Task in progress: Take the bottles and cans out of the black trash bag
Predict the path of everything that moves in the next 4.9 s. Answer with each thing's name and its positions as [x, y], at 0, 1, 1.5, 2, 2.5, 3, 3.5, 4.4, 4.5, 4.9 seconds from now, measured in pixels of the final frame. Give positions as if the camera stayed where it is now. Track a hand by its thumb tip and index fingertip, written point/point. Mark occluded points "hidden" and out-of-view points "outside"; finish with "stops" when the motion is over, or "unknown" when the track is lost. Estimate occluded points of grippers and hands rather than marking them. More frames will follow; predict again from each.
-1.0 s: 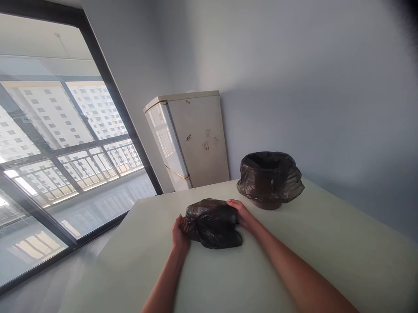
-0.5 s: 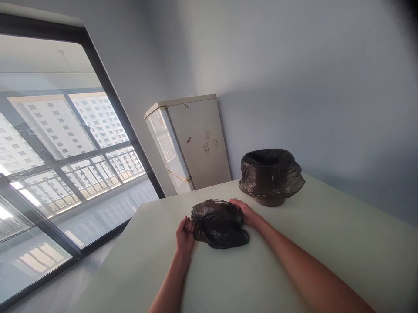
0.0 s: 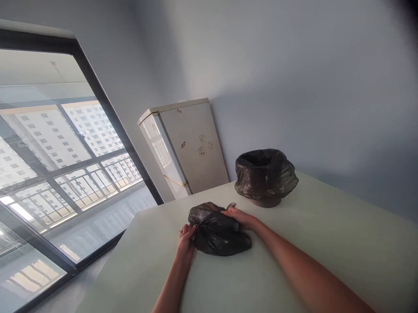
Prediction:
black trash bag: [218, 231] [224, 233] [223, 235] [220, 235] [217, 232] [211, 227] [214, 229] [211, 224] stops
left hand: [196, 226]/[184, 237] [208, 243]/[194, 240] [206, 226]/[194, 230] [197, 217]/[199, 225] [200, 219]/[202, 224] [187, 216]/[192, 218] [191, 217]/[195, 219] [199, 220]/[202, 219] [195, 219]/[200, 218] [202, 225]/[200, 218]

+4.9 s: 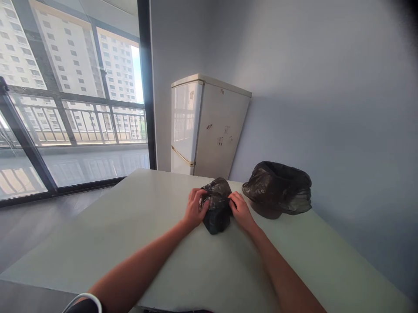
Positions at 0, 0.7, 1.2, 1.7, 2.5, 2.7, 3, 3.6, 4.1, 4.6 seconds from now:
black trash bag: [217, 206] [217, 199] [218, 196] [215, 203] [222, 205] [219, 207] [217, 203] [226, 202] [219, 203] [220, 203]
left hand: [210, 203]/[208, 196] [203, 202]/[209, 200] [212, 206]/[214, 197] [209, 203]/[213, 206] [210, 202]/[210, 199] [216, 207]/[214, 207] [207, 200]/[209, 204] [207, 206]/[210, 199] [201, 196]/[201, 201] [195, 192]/[197, 190]
right hand: [229, 200]/[227, 204] [230, 205]/[223, 198] [229, 199]/[227, 203] [222, 207]/[220, 202] [240, 193]/[241, 192] [225, 204]/[226, 198] [227, 204]/[224, 205] [253, 203]/[250, 195] [239, 204]/[233, 200] [225, 206]/[220, 195]

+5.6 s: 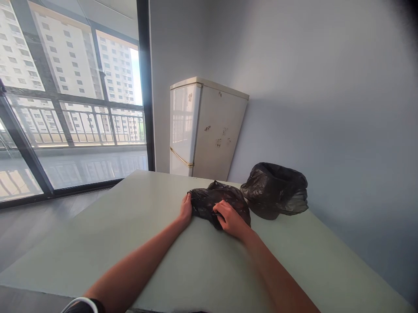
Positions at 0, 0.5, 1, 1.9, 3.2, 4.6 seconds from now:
black trash bag: [218, 203] [222, 208] [218, 204] [218, 205] [223, 210] [219, 215]
clear plastic bottle with teal cap: hidden [219, 211] [217, 210] [218, 213] [201, 193] [157, 179]
left hand: [192, 192]/[196, 194] [201, 201]/[202, 196] [213, 214]/[219, 207] [217, 221]/[218, 207] [199, 196]/[200, 189] [164, 185]/[149, 180]
right hand: [220, 216]/[215, 216] [230, 202]/[222, 194] [226, 207]/[221, 190] [231, 199]/[226, 196] [224, 205]/[220, 205] [224, 206]/[223, 207]

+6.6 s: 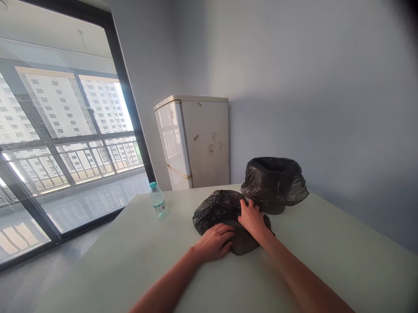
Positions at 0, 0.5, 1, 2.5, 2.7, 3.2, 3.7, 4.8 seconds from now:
black trash bag: [229, 220] [222, 216] [222, 217] [221, 223] stops
orange soda can: hidden [232, 227] [230, 230] [215, 240] stops
left hand: [231, 243]/[238, 238] [228, 238]/[229, 218] [229, 241]/[228, 221] [205, 219]/[209, 213] stops
right hand: [244, 214]/[242, 205] [238, 214]/[232, 207] [238, 216]/[230, 209] [230, 207]/[233, 216] [228, 210]/[224, 204] [222, 213]/[224, 206] [224, 215]/[221, 210] [229, 215]/[224, 207]

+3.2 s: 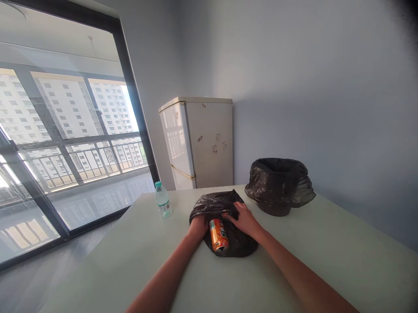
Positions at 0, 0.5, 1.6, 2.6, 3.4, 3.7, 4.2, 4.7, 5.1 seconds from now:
black trash bag: [224, 222] [224, 222] [224, 222] [223, 225] [216, 228] stops
clear plastic bottle with teal cap: hidden hidden hidden [207, 212] [166, 243] [167, 243] [157, 236] [157, 219] [163, 212]
right hand: [226, 213]/[228, 206] [228, 215]/[225, 210] [232, 216]/[227, 208] stops

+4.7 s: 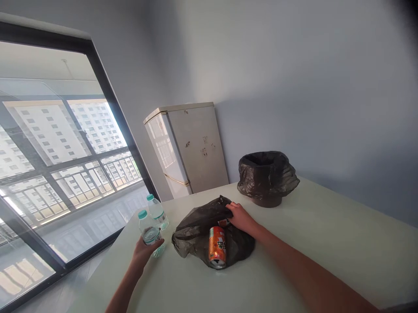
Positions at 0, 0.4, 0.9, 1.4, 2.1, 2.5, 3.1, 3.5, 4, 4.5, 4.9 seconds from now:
black trash bag: [214, 231] [213, 231] [213, 231] [213, 232] [213, 231] [214, 232] [213, 231] [218, 232] [219, 231] [218, 234] [223, 230]
clear plastic bottle with teal cap: [152, 234] [157, 226] [163, 220] [159, 226] [146, 238] stops
orange soda can: [223, 223] [223, 223] [223, 223] [223, 223] [223, 223] [223, 223] [223, 223] [225, 218] [220, 221] [223, 217] [226, 213]
left hand: [164, 235]/[157, 229] [169, 228]/[162, 222] [174, 224]/[169, 216] [168, 234]/[167, 224] [152, 249]/[158, 234] [141, 244]/[147, 229] [120, 219]/[126, 218] [227, 218]/[230, 209] [220, 227]/[220, 210] unknown
right hand: [230, 217]/[226, 213] [230, 216]/[225, 213] [229, 217]/[225, 213] [229, 216]/[226, 214] [229, 216]/[225, 213] [229, 216]/[225, 213] [232, 217]/[225, 212] [229, 207]/[225, 209] [223, 212]/[222, 209] [229, 214]/[222, 211] [230, 214]/[230, 213]

